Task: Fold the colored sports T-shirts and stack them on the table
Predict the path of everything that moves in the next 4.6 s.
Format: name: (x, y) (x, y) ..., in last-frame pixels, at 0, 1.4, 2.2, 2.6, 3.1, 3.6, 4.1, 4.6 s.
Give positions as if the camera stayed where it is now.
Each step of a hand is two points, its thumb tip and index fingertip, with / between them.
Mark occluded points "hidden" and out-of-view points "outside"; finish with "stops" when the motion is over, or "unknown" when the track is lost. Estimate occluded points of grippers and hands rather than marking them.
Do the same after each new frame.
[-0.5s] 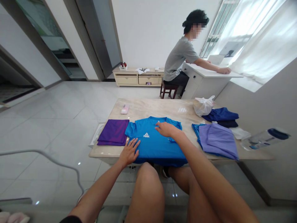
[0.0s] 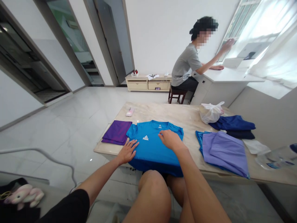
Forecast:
left hand: (135, 151)/(139, 143) (140, 131)/(134, 133) (139, 129)/(135, 129) (138, 124)/(136, 120) (147, 136)/(148, 132) (150, 128)/(149, 129) (153, 148)/(155, 148) (146, 172)/(149, 169)
right hand: (160, 134)/(160, 136) (159, 147)/(160, 145) (159, 149)/(159, 147) (160, 149)/(161, 147) (166, 146)/(167, 145) (168, 147)/(168, 145) (166, 147)/(168, 145) (170, 177)/(176, 179)

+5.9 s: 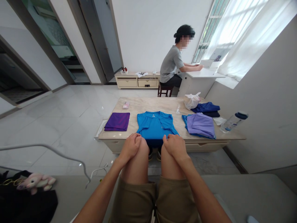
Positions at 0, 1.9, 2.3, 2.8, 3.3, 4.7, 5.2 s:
bright blue T-shirt with white print: (155, 127) (155, 131) (154, 132) (154, 132) (154, 126) (156, 119) (155, 120)
left hand: (140, 137)/(142, 138) (138, 132)/(135, 134) (138, 125)/(135, 123) (141, 127)/(139, 126) (141, 114)/(138, 112) (141, 116)/(142, 116) (138, 128)/(135, 125)
right hand: (165, 136)/(168, 140) (168, 133)/(172, 133) (170, 125)/(174, 122) (168, 125)/(169, 125) (168, 112)/(168, 111) (171, 120)/(170, 120) (170, 133)/(172, 132)

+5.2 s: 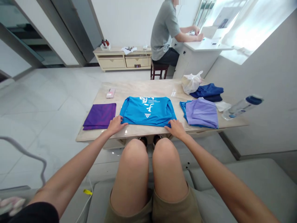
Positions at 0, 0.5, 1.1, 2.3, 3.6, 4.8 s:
left hand: (127, 123)/(123, 119) (125, 121)/(126, 119) (121, 128)/(123, 127) (132, 138)/(132, 140) (98, 156)/(104, 147) (173, 123)/(170, 124)
right hand: (166, 126)/(168, 124) (165, 126)/(163, 127) (172, 126)/(170, 125) (164, 130)/(161, 138) (150, 138)/(153, 141) (175, 116)/(176, 116)

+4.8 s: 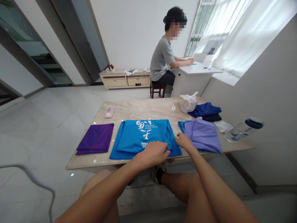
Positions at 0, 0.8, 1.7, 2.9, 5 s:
bright blue T-shirt with white print: (145, 138) (141, 138) (139, 138) (140, 147) (138, 144)
left hand: (171, 152)/(169, 152) (145, 149)/(144, 147) (166, 143)/(164, 140) (157, 151)/(158, 153) (130, 137)/(128, 139)
right hand: (175, 138)/(176, 137) (160, 140)/(165, 139) (157, 128)/(152, 134) (158, 139)/(160, 132) unknown

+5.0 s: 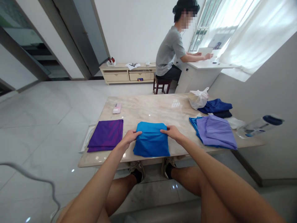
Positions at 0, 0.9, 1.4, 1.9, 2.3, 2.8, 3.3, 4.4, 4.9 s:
bright blue T-shirt with white print: (152, 139) (149, 128) (149, 140) (149, 141) (147, 141) (144, 141) (145, 137) (201, 125) outside
left hand: (144, 132)/(142, 134) (136, 122)/(134, 124) (142, 151)/(143, 144) (142, 156)/(142, 153) (141, 152)/(140, 149) (140, 153)/(139, 149) (140, 154)/(138, 150) (151, 155)/(149, 149) (162, 155)/(158, 146)

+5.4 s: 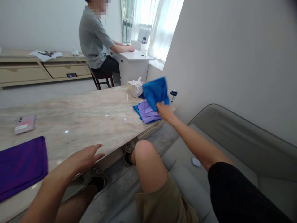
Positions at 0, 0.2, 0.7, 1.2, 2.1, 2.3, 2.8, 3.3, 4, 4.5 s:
bright blue T-shirt with white print: (155, 92) (145, 110) (144, 113) stops
dark purple T-shirt: (21, 166) (21, 166) (21, 166) (21, 166) (35, 162) (84, 138) (84, 138) (79, 141) (91, 144) (87, 139)
left hand: (104, 152)/(102, 146) (100, 154)/(98, 146) (83, 166)/(83, 159) (55, 175)/(54, 162) (51, 146)/(54, 147) (56, 129)/(61, 129) (37, 138)/(44, 136) (48, 137)/(49, 138) (64, 142)/(69, 142) (42, 141)/(49, 142)
right hand: (160, 111)/(158, 106) (146, 125)/(146, 126) (98, 143)/(101, 140) (91, 157)/(94, 152) (88, 152)/(90, 143) (80, 139)/(82, 132) (83, 131)/(87, 132) (65, 143)/(71, 135) (63, 144)/(74, 146) (77, 123)/(85, 126)

